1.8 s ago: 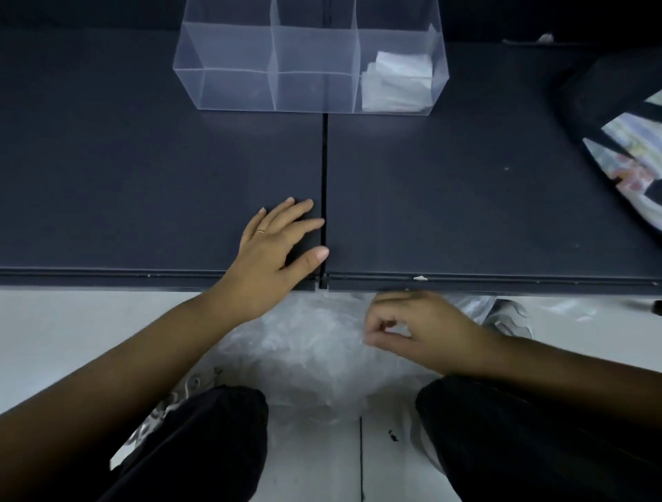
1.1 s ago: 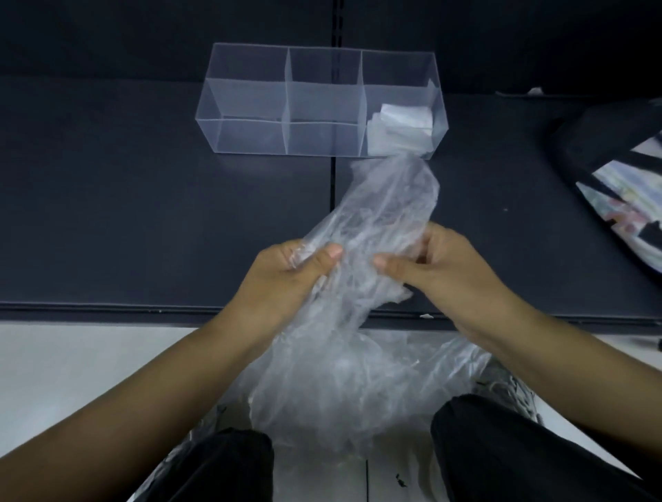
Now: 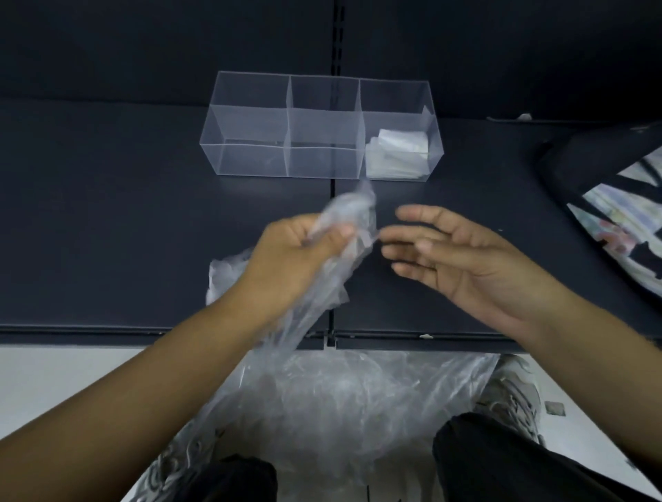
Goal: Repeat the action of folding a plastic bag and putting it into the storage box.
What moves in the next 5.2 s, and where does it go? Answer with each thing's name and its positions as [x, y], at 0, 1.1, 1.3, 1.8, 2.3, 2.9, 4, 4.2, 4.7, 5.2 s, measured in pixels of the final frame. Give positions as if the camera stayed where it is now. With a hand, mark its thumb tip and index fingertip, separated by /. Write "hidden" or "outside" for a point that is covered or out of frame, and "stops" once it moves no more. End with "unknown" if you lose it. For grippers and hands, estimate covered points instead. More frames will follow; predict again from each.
clear plastic bag: [316, 277] [370, 285] [382, 304] [315, 277] [295, 282] [316, 271] [318, 278] [313, 264] [309, 276] [323, 276]
left hand: [350, 224]/[352, 239] [280, 253]/[276, 280] [273, 230]/[255, 202] [255, 208]/[259, 224] [230, 222]/[233, 237] [238, 209]/[244, 223] [289, 320]/[296, 319] [261, 300]/[263, 309] [233, 317]/[243, 315] [233, 313]/[241, 325]
right hand: [413, 245]/[390, 218] [474, 200]/[468, 216] [433, 191]/[425, 206] [412, 223]/[418, 219] [403, 254]/[404, 252] [479, 180]/[485, 178] [424, 287]/[415, 281] [475, 260]/[484, 260] [443, 295]/[423, 290] [471, 281]/[474, 287]

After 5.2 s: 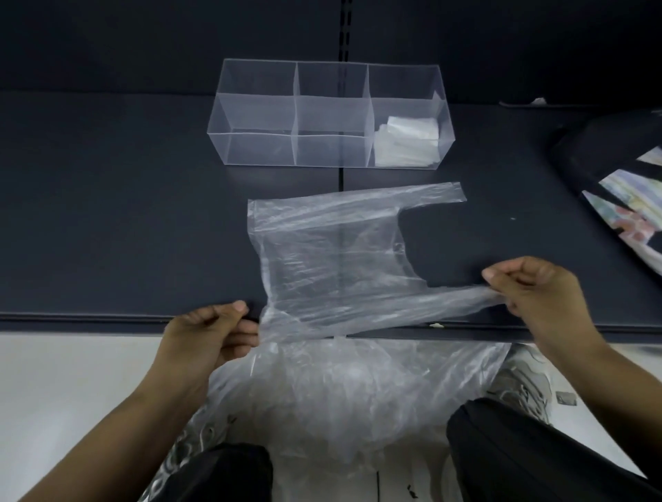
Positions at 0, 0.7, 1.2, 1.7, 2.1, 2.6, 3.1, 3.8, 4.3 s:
clear plastic bag: [333, 265] [335, 287] [344, 275] [336, 266] [334, 261] [322, 259] [328, 257] [339, 259] [326, 258]
left hand: [244, 302]/[252, 314] [285, 335]/[283, 337] [292, 363]/[278, 365] [273, 317]/[274, 325] [244, 305]/[236, 347] [225, 315]/[229, 341] [240, 319]/[246, 334] [264, 330]/[263, 353] [263, 344]/[256, 289]
right hand: [483, 269]/[487, 276] [282, 241]/[276, 208] [308, 216]/[304, 177] [384, 300]/[391, 256] [502, 278]/[522, 249] [460, 312]/[465, 266] [463, 305]/[470, 309] [472, 291]/[473, 259] [383, 354]/[386, 291]

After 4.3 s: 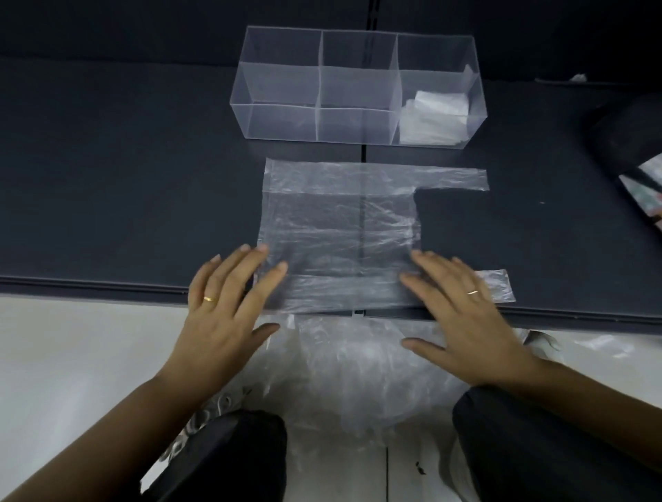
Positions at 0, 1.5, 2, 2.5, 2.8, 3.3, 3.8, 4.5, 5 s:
clear plastic bag: [346, 236] [340, 216] [343, 227] [352, 225] [351, 226] [358, 226] [345, 223] [365, 222] [393, 252]
left hand: [282, 319]/[276, 265] [264, 201]/[249, 207] [283, 228]/[287, 215] [300, 264]/[284, 211] [342, 275]/[331, 219] [324, 266]/[334, 247] [246, 223]/[256, 223] [350, 283]/[327, 231] [385, 296]/[380, 221]
right hand: [400, 334]/[405, 272] [461, 181]/[472, 201] [373, 186]/[368, 162] [413, 210]/[424, 170] [413, 264]/[413, 247] [398, 271]/[402, 210] [407, 206]/[411, 220] [456, 202]/[456, 192] [482, 278]/[479, 261]

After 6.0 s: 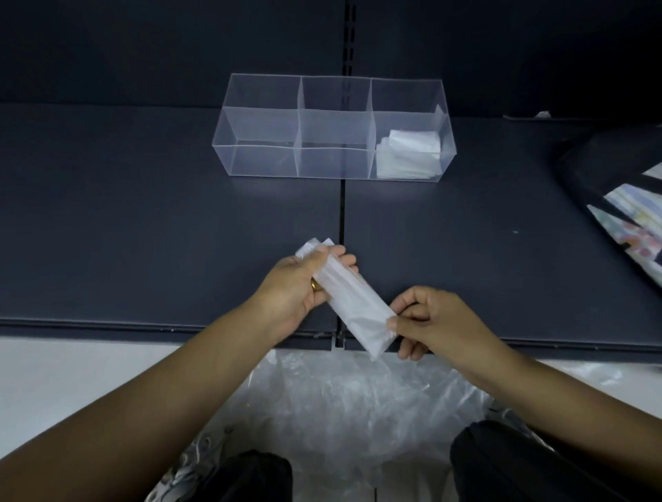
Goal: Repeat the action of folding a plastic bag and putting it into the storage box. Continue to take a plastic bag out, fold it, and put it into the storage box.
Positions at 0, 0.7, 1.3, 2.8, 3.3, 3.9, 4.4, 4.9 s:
clear plastic bag: [352, 298] [349, 287] [345, 276] [333, 271] [365, 238] [413, 141] stops
left hand: [327, 248]/[346, 252] [384, 368]/[378, 309] [333, 265]/[350, 275] [353, 294]/[298, 237] [357, 236]/[350, 245] [316, 295]/[315, 295] [321, 321]/[314, 283] [325, 327]/[315, 276]
right hand: [388, 322]/[389, 317] [394, 320]/[395, 313] [360, 297]/[358, 285] [354, 279]/[356, 278] [384, 235]/[390, 235] [436, 129]/[432, 123] [390, 161]/[391, 167] [387, 388]/[388, 381]

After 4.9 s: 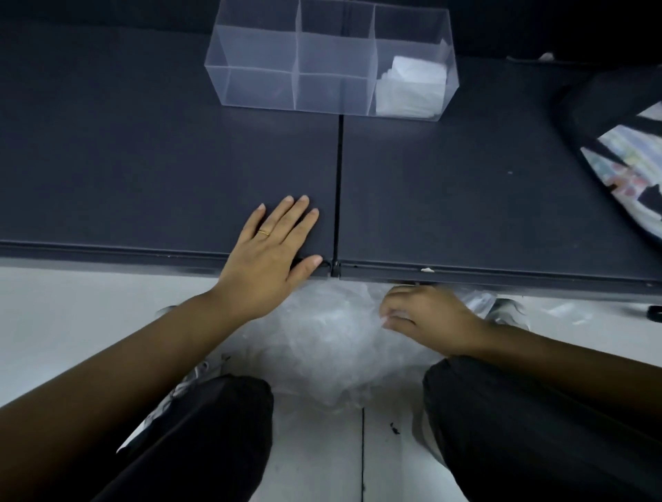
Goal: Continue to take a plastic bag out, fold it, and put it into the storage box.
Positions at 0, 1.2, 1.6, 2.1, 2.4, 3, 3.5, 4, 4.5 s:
clear plastic bag: hidden [342, 222] [343, 213] [382, 200] [375, 232] [321, 221] [318, 213] [335, 213] [359, 206]
left hand: [322, 253]/[312, 208] [313, 199]/[303, 181] [292, 154]/[299, 154] [283, 137]/[279, 159] [306, 177]/[275, 155] [262, 146]/[265, 156] [259, 139]/[263, 155] [250, 150]/[254, 150] [251, 125]/[245, 127]
right hand: [378, 316]/[380, 312] [343, 192]/[348, 141] [368, 182]/[377, 182] [464, 113]/[450, 123] [413, 161]/[407, 164] [467, 157]/[466, 161] [456, 174]/[464, 180] [482, 141]/[493, 143] [502, 123]/[514, 124]

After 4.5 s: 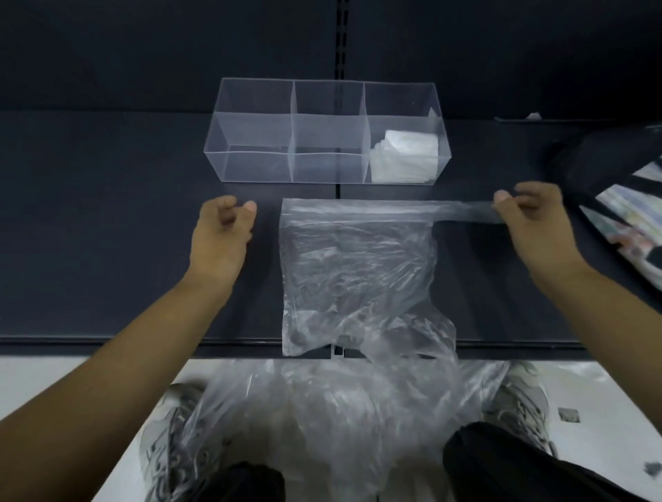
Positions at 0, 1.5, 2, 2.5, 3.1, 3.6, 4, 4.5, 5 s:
clear plastic bag: [360, 271] [370, 274] [372, 270] [353, 285] [354, 275] [356, 273] [362, 269] [354, 277] [354, 274]
left hand: [248, 205]/[243, 204] [325, 328]/[295, 282] [303, 353]/[325, 330] [281, 349]/[289, 356] [266, 248]/[263, 272] [325, 294]/[305, 246] [324, 306]/[309, 257] [263, 259]/[245, 221] [359, 333]/[346, 294]
right hand: [497, 191]/[509, 189] [532, 309]/[538, 297] [371, 393]/[364, 327] [499, 333]/[495, 338] [474, 226]/[481, 250] [474, 226]/[478, 219] [332, 284]/[335, 240] [428, 276]/[432, 242] [414, 301]/[414, 305]

